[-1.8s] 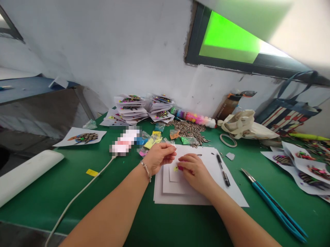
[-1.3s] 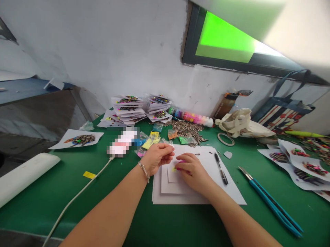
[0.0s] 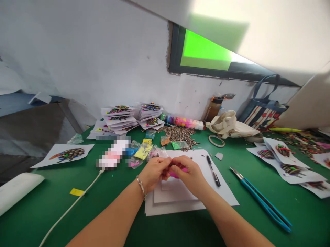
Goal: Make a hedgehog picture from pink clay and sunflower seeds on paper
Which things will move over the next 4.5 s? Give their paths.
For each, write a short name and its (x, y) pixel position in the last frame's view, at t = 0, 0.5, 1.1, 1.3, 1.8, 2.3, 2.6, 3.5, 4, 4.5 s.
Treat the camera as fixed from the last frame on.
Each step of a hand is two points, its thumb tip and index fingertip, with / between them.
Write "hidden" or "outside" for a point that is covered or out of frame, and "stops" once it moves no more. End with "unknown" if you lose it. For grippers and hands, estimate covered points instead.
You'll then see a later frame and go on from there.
left hand: (174, 158)/(173, 168) (177, 159)/(176, 168) (177, 162)/(174, 168) stops

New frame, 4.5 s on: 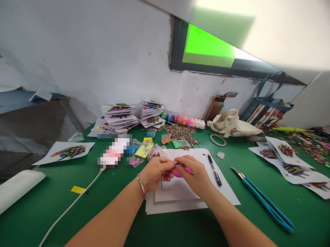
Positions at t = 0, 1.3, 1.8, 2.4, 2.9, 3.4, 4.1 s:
sunflower seed shell half: (176, 162) (175, 165) (175, 164) (176, 162) (184, 156) (183, 159) (185, 159)
sunflower seed shell half: hidden hidden hidden (174, 164) (172, 161) (172, 161) (169, 157)
left hand: (178, 161)/(177, 168) (178, 164)/(175, 170) (177, 163)/(175, 168) (176, 163)/(176, 165) (176, 160)/(172, 164) (175, 158)/(172, 163) (173, 155)/(169, 164)
right hand: (179, 165)/(173, 165) (178, 168)/(176, 171) (177, 168)/(174, 170) (181, 165)/(176, 164) (186, 156)/(184, 154) (185, 158)/(183, 158) (185, 158)/(187, 166)

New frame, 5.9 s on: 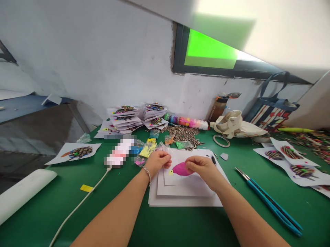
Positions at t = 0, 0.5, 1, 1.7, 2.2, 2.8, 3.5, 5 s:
sunflower seed shell half: (186, 163) (186, 162) (191, 169) (190, 171) (188, 173) (189, 175) stops
right hand: (187, 164)/(186, 166) (189, 164)/(186, 165) (195, 171)/(189, 171) (194, 174)/(187, 173) (192, 174)/(185, 175) (191, 175)/(187, 179) (195, 183)/(188, 180) (193, 185)/(189, 177)

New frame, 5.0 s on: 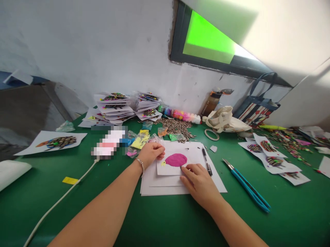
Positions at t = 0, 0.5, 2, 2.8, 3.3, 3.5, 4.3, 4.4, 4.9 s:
sunflower seed shell half: hidden hidden (177, 159) (173, 166) (174, 168) stops
left hand: (167, 148)/(165, 151) (167, 148)/(165, 151) (164, 141)/(165, 151) (165, 147)/(165, 155) stops
right hand: (184, 176)/(180, 168) (184, 176)/(180, 170) (179, 160)/(175, 160) (175, 167)/(171, 168) (180, 172)/(173, 168) (179, 174)/(173, 173) (175, 174)/(172, 167) (175, 174)/(172, 167) (176, 178)/(173, 168)

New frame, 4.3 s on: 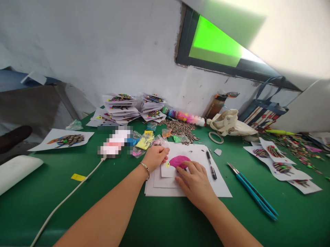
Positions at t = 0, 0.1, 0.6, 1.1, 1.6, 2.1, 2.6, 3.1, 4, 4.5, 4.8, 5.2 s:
right hand: (179, 176)/(176, 168) (180, 176)/(176, 168) (180, 180)/(177, 169) (186, 180)/(184, 169) (189, 176)/(186, 168) (179, 182)/(176, 168) (183, 178)/(181, 166) (181, 180)/(179, 169) (188, 178)/(186, 169) (186, 178)/(185, 169) (188, 175)/(186, 167) (176, 162)/(172, 161)

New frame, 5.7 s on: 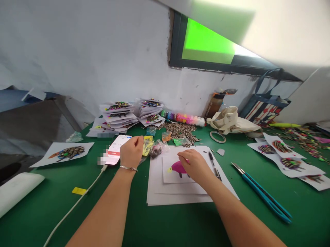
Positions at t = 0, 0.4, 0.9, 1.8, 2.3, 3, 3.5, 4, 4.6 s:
bag of bright yellow clay: (148, 141) (148, 141) (148, 141) (155, 130) (157, 131) (159, 137) stops
bag of pale yellow clay: (146, 150) (146, 150) (146, 150) (146, 150) (146, 150) (139, 149) (148, 144) (146, 144) (146, 144)
bag of pink clay: (137, 159) (137, 159) (137, 159) (137, 159) (137, 159) (141, 161) (145, 163) (143, 159) (143, 159)
left hand: (144, 138)/(146, 144) (148, 141)/(149, 142) (128, 132)/(129, 134) (142, 134)/(143, 136) (123, 130)/(127, 132) (130, 130)/(134, 133) (146, 136)/(148, 136) (133, 135)/(134, 132) (140, 136)/(142, 134)
right hand: (181, 157)/(177, 159) (183, 144)/(179, 149) (161, 136)/(160, 140) (161, 130)/(161, 132) (162, 130)/(161, 132) (141, 153)/(141, 156) (147, 162)/(144, 158) (169, 146)/(165, 149) (165, 137)/(164, 141)

